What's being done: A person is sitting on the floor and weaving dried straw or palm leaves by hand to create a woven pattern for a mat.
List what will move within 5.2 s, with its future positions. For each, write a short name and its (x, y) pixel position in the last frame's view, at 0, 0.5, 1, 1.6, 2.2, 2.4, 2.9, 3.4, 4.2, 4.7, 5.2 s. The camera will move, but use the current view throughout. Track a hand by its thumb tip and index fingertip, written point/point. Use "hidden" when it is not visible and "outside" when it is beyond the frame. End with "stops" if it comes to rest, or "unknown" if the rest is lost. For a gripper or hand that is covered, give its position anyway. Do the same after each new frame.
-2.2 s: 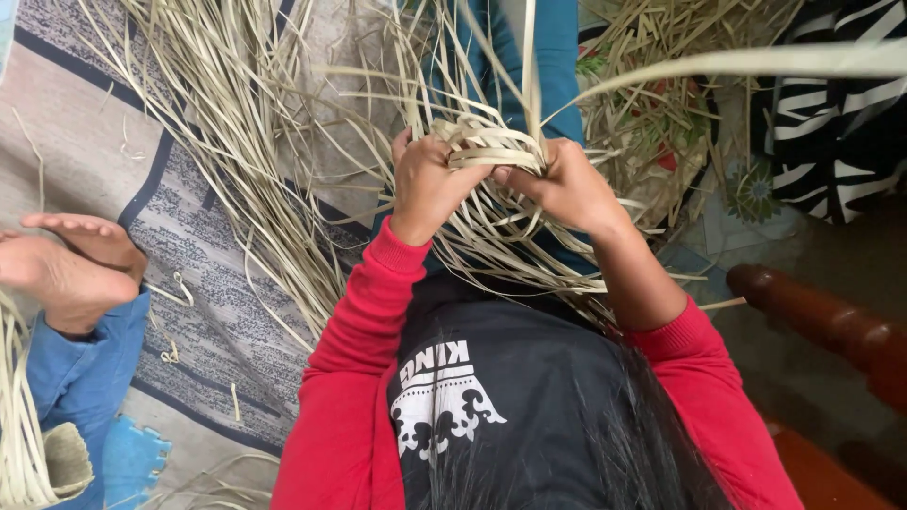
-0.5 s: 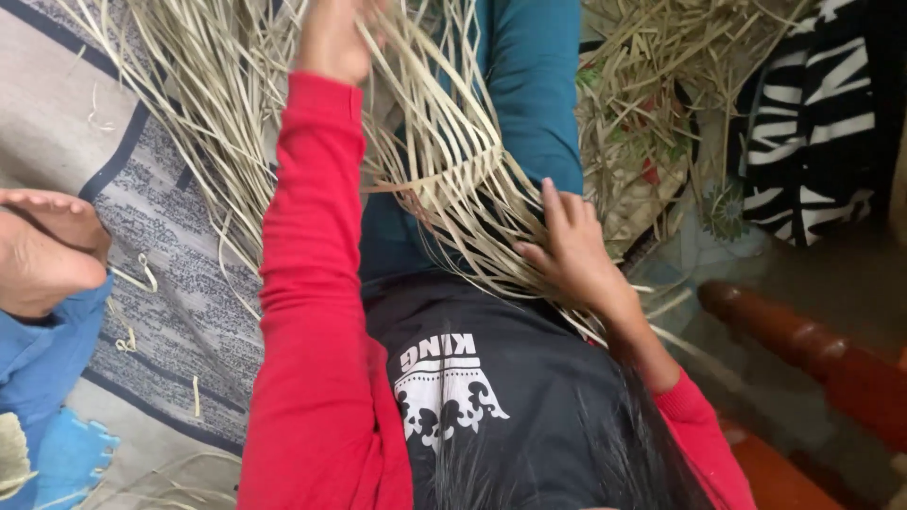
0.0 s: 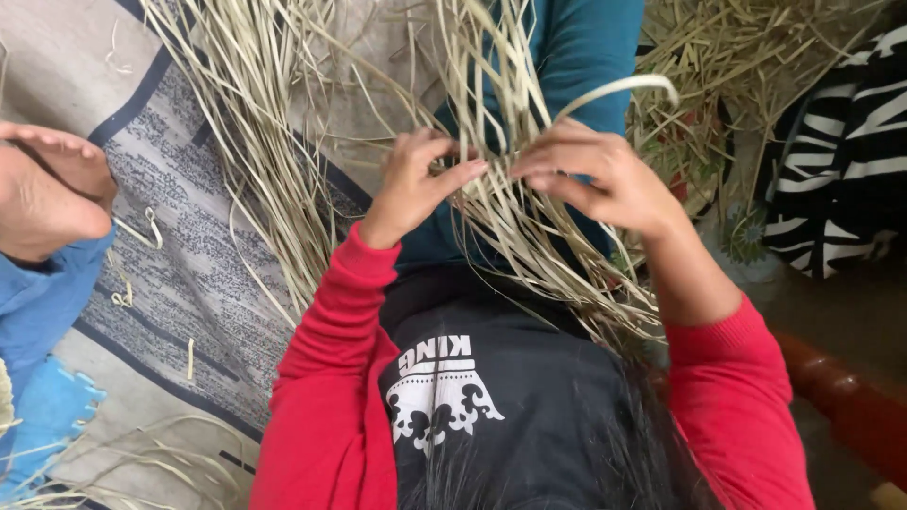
partly woven palm-leaf mat piece: (507, 176) (507, 179) (492, 181) (485, 162) (488, 157) (490, 155) (492, 156) (493, 154) (494, 157) (500, 155) (503, 168)
left hand: (480, 167)/(468, 161) (478, 175)/(461, 171) (477, 175)/(478, 177) (445, 170)/(442, 171) (457, 171)/(461, 167) (458, 173)/(465, 166) (464, 180)/(470, 168) (464, 165)/(465, 166) (461, 177)/(473, 164) (464, 173)/(471, 163) (473, 182)/(470, 178)
right hand: (530, 179)/(521, 173) (488, 113)/(487, 124) (488, 177)/(485, 161) (470, 182)/(461, 173) (460, 182)/(457, 182) (459, 183)/(455, 183) (466, 184)/(466, 184) (470, 184)/(465, 184) (480, 182)/(476, 183) (491, 196)/(479, 184) (488, 167)/(490, 152)

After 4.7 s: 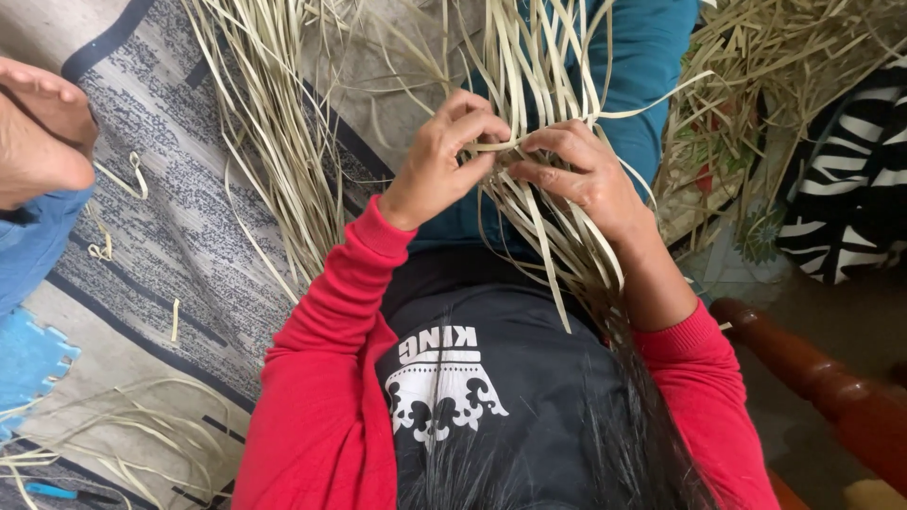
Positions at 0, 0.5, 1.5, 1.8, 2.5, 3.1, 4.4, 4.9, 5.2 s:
left hand: (494, 153)/(506, 144) (508, 166)/(505, 161) (497, 148)/(502, 145) (497, 149)/(502, 147) (504, 159)/(501, 157) (508, 149)/(505, 153) (505, 126)/(485, 143) (481, 143)/(492, 141) (509, 143)/(522, 138)
right hand: (523, 183)/(512, 168) (526, 151)/(531, 135) (505, 168)/(502, 168) (530, 165)/(519, 157) (528, 108)/(528, 96) (527, 160)/(546, 158) (530, 231)/(545, 231) (547, 248)/(551, 242) (545, 244)/(553, 241)

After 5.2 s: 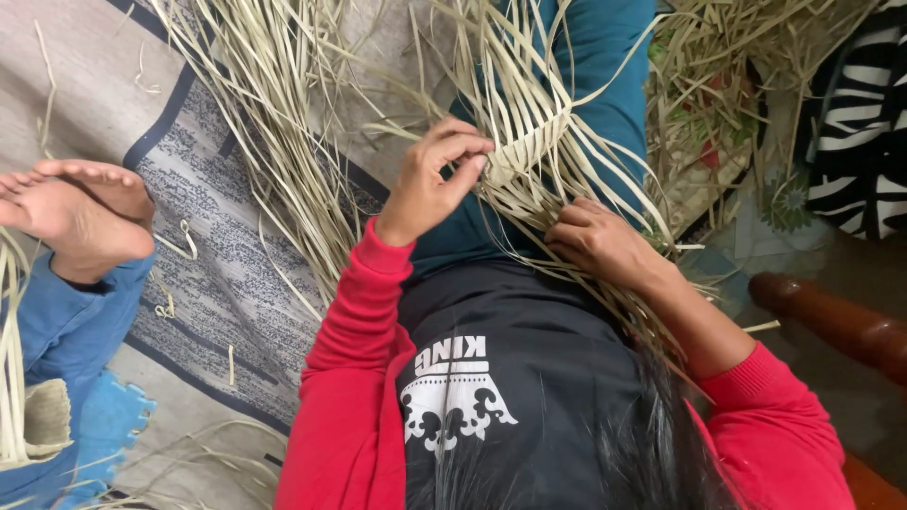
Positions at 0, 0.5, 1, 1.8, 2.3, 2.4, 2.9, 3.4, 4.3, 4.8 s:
partly woven palm-leaf mat piece: (524, 144) (524, 136) (537, 138) (536, 145) (548, 116) (557, 96) (589, 50) outside outside (673, 45)
left hand: (485, 158)/(494, 151) (483, 138)/(457, 94) (567, 84)/(573, 64) (459, 69)/(474, 54) (497, 208)/(500, 174) (511, 172)/(536, 150) (568, 97)/(589, 83) (648, 104)/(663, 41) outside outside
right hand: (549, 244)/(556, 241) (575, 218)/(617, 120) (567, 240)/(622, 155) (576, 250)/(626, 170) (603, 203)/(612, 193) (601, 200)/(612, 189) (605, 224)/(637, 154) (761, 149)/(760, 126) outside (704, 239)/(729, 185)

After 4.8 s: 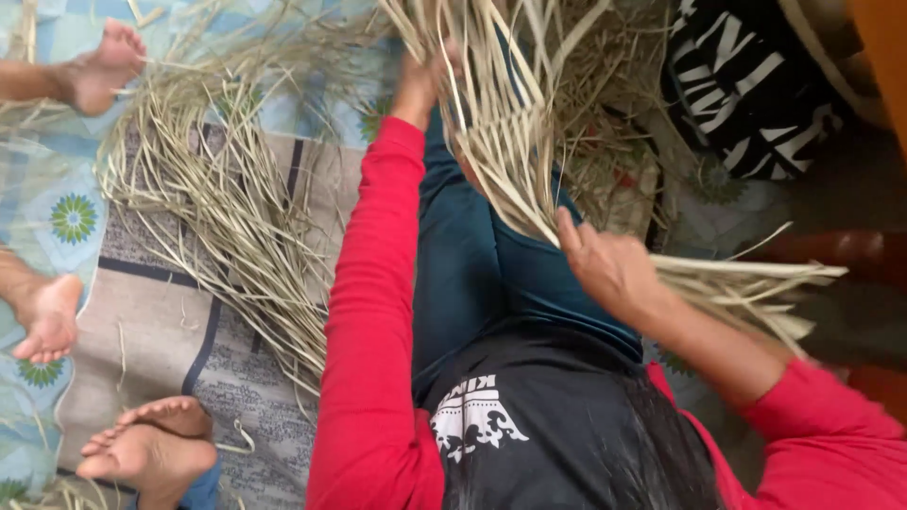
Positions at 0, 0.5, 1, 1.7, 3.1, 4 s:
partly woven palm-leaf mat piece: (502, 139) (479, 198) (477, 200) (466, 198) (460, 206) (490, 176)
left hand: (447, 54)/(439, 44) (401, 197)/(411, 186) (442, 196)/(440, 203) (450, 215)/(434, 205) (421, 218)/(433, 207) (524, 179)/(529, 134)
right hand: (581, 242)/(569, 202) (540, 304)/(533, 246) (528, 334)/(535, 250) (488, 208)/(496, 196) (457, 228)/(499, 220) (558, 139)/(562, 139)

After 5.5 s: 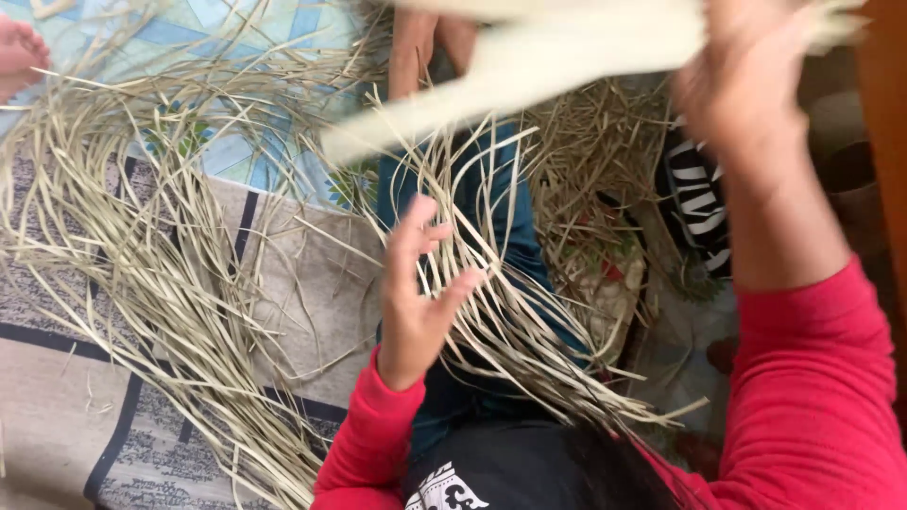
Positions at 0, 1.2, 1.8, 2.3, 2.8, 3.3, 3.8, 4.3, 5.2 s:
partly woven palm-leaf mat piece: (465, 262) (465, 262) (465, 262) (465, 262) (465, 262) (465, 262) (465, 262) (465, 262) (457, 280)
single long palm-leaf strip: hidden (540, 254) (470, 330) (493, 394) (495, 395) (496, 339) (463, 283) (442, 263) (450, 266)
left hand: (482, 270)/(426, 200) (434, 309)/(424, 297) (395, 373)/(388, 361) (500, 406)/(488, 400) (501, 404)/(471, 394) (489, 350)/(484, 318) (430, 291)/(427, 286) (422, 274)/(420, 266) (436, 269)/(432, 273)

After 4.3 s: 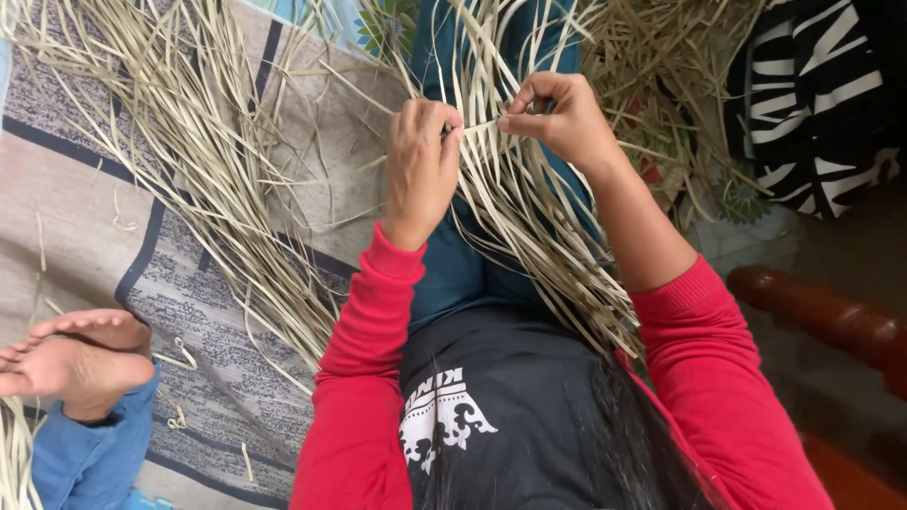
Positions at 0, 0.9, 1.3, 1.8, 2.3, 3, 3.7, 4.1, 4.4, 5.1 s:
partly woven palm-leaf mat piece: (496, 144) (493, 152) (490, 152) (486, 148) (511, 153) (512, 161) (508, 160) (508, 153) (511, 154) (513, 159)
single long palm-leaf strip: (482, 127) (489, 133) (472, 125) (486, 130) (513, 122) (506, 132) hidden hidden hidden hidden
left hand: (457, 135)/(456, 124) (473, 134)/(467, 137) (476, 143)/(472, 140) (470, 139)/(473, 130) (491, 125)/(487, 130) (503, 139)/(497, 142) (489, 135)/(485, 133) (495, 125)/(485, 139) (498, 121)/(489, 141) (515, 135)/(489, 150)
right hand: (500, 122)/(511, 118) (501, 133)/(513, 118) (477, 117)/(486, 115) (498, 165)/(493, 165) (538, 120)/(536, 129) (524, 128)/(519, 132) (503, 135)/(517, 136) (500, 161)/(507, 156) (536, 130)/(540, 133) (520, 131)/(519, 135)

